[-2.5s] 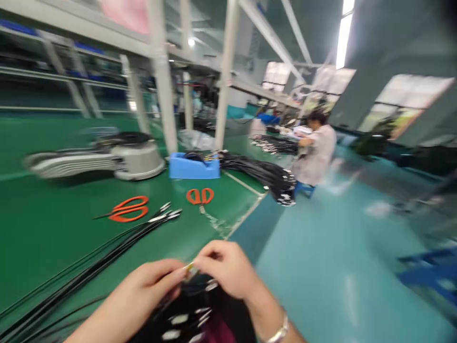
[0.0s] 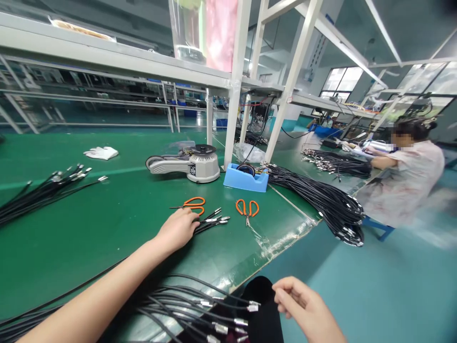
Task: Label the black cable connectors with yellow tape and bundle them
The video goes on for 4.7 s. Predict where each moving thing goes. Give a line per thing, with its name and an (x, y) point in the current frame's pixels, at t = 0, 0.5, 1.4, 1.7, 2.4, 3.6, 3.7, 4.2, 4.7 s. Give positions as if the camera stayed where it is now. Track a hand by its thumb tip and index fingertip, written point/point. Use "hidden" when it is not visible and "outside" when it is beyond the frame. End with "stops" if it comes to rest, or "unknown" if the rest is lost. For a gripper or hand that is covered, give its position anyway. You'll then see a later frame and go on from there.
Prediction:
orange-handled scissors: (247, 211) (247, 211) (247, 211) (247, 211) (247, 211) (264, 230) (269, 237) (260, 280) (260, 281)
black cable with metal connector: (203, 222) (210, 227) (214, 230) (216, 234) (223, 241) (226, 262) (226, 265) (229, 271) (229, 273)
left hand: (198, 220)/(201, 223) (199, 231)/(204, 233) (209, 236)/(215, 234) (213, 237)/(217, 230) (218, 244)/(223, 249) (224, 263)/(223, 270) (223, 266)/(224, 272) (223, 272)/(225, 278) (225, 273)/(226, 283)
right hand: (272, 289)/(271, 299) (228, 223)/(226, 227) (217, 227)/(219, 235) (222, 229)/(222, 237) (240, 232)/(233, 235) (270, 234)/(260, 222) (269, 241)/(259, 226) (252, 284)/(246, 271) (251, 286)/(245, 274)

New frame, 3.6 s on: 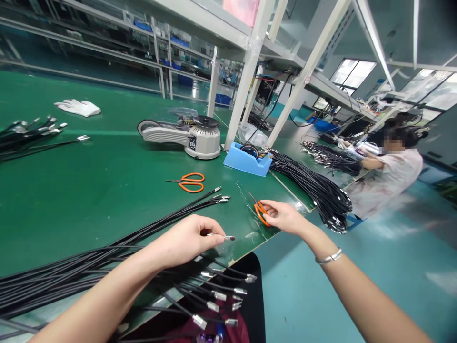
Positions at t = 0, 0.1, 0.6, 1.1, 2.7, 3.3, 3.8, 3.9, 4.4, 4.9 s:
orange-handled scissors: (261, 212) (265, 219) (257, 256) (258, 258) (261, 215) (266, 200) stops
black cable with metal connector: (228, 238) (228, 241) (230, 247) (231, 249) (226, 222) (213, 212) (200, 201) (197, 198) (180, 185) (209, 210)
piece of yellow tape: hidden hidden hidden hidden hidden hidden hidden hidden (191, 128) (214, 218)
left hand: (227, 239)/(224, 246) (226, 242)/(225, 248) (225, 247)/(225, 253) (228, 249)/(228, 257) (227, 225)/(228, 224) (202, 218)/(210, 217) unknown
right hand: (267, 216)/(258, 204) (267, 222)/(258, 208) (252, 260)/(245, 248) (251, 261)/(244, 251) (261, 217)/(258, 203) (216, 154)/(214, 155) (183, 119)/(184, 123) (183, 120)/(184, 124) (189, 129)/(188, 135) (215, 218)/(213, 225)

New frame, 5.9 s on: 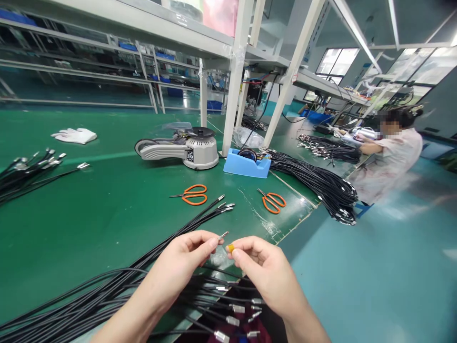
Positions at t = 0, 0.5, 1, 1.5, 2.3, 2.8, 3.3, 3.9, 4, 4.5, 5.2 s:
black cable with metal connector: (223, 235) (229, 242) (230, 241) (229, 241) (229, 239) (226, 242) (222, 236) (227, 239) stops
piece of yellow tape: (231, 248) (230, 249) (229, 248) (227, 245) (230, 243) (224, 245) (222, 240) (228, 244) (228, 243) (225, 241) (225, 241)
left hand: (223, 239)/(224, 248) (221, 247)/(225, 242) (216, 251)/(229, 254) (212, 253)/(231, 257) (216, 253)/(232, 249) (217, 247)/(227, 237) (214, 247)/(220, 241) (217, 248)/(222, 247) (221, 249)/(223, 255) (224, 245)/(220, 255) (224, 243)/(218, 260)
right hand: (233, 251)/(230, 254) (229, 253)/(228, 259) (229, 249)/(229, 258) (228, 249)/(228, 258) (227, 248)/(228, 258) (222, 243)/(224, 253) (239, 248)/(232, 241) (228, 246)/(225, 252) stops

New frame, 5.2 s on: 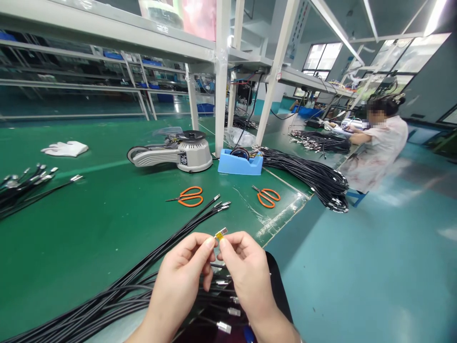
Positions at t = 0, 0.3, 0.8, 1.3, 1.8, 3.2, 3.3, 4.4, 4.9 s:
black cable with metal connector: (220, 233) (219, 235) (226, 257) (221, 256) (241, 252) (240, 262) (243, 264) (252, 266) (253, 269)
piece of yellow tape: (219, 236) (218, 237) (225, 258) (220, 256) (239, 253) (248, 258) (249, 261) (253, 265) (253, 268)
left hand: (218, 238)/(214, 255) (218, 239)/(214, 259) (222, 256)/(215, 281) (220, 257)/(215, 276) (236, 258)/(240, 247) (225, 267)/(220, 282) (235, 268)/(226, 287) (251, 267)/(244, 286) (250, 272)/(244, 289)
right hand: (221, 242)/(220, 246) (219, 241)/(220, 248) (231, 247)/(227, 232) (224, 255)/(217, 258) (244, 247)/(249, 256) (255, 256)/(256, 263) (256, 258)/(257, 265) (256, 261)/(258, 270) (257, 266)/(259, 276)

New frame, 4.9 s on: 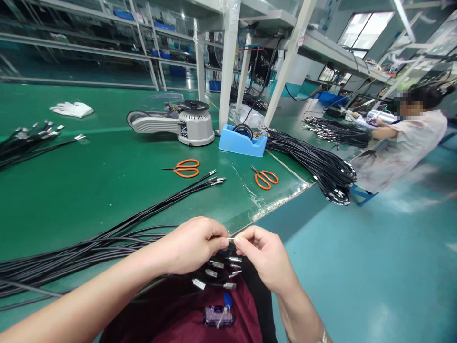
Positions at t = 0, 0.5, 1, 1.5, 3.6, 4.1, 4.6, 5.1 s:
black cable with metal connector: (230, 239) (235, 235) (230, 257) (243, 245) hidden hidden hidden hidden
piece of yellow tape: hidden hidden hidden hidden (225, 128) (217, 195) (216, 196) (215, 193)
left hand: (228, 241)/(220, 256) (234, 238)/(226, 254) (203, 194)/(206, 199) (206, 187)/(212, 188) (201, 193)/(208, 183) (205, 194)/(208, 194) (200, 199)/(212, 196) (199, 200)/(214, 195)
right hand: (236, 238)/(236, 247) (239, 230)/(234, 240) (231, 254)/(233, 262) (240, 191)/(236, 192) (226, 128)/(221, 134) (221, 204)/(216, 200) (218, 209)/(214, 201) (216, 210)/(214, 200)

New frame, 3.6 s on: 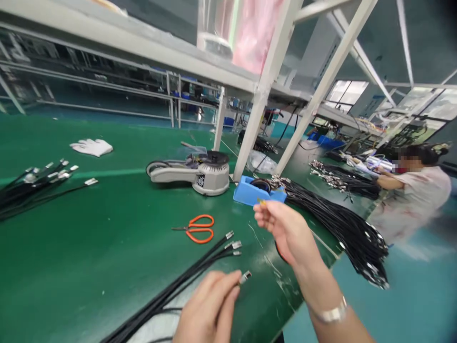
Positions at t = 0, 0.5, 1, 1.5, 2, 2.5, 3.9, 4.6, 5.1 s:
black cable with metal connector: (244, 277) (252, 288) (256, 296) (256, 297) (256, 297) (258, 295) (256, 295) (255, 295) (260, 334)
piece of yellow tape: (261, 203) (263, 314) (263, 320) (261, 313) (261, 314) (259, 308) (255, 299) (252, 299) (258, 338)
left hand: (234, 295)/(243, 280) (243, 304)/(246, 303) (239, 319)/(259, 322) (237, 320)/(262, 321) (237, 319)/(260, 314) (239, 318)/(259, 312) (250, 307)/(249, 314) (255, 305)/(246, 324) outside
right hand: (263, 204)/(256, 207) outside/(256, 316) outside/(255, 319) outside/(256, 319) outside/(255, 318) outside/(255, 320) (264, 315)/(260, 324) (261, 307)/(256, 316) (264, 338)/(264, 337)

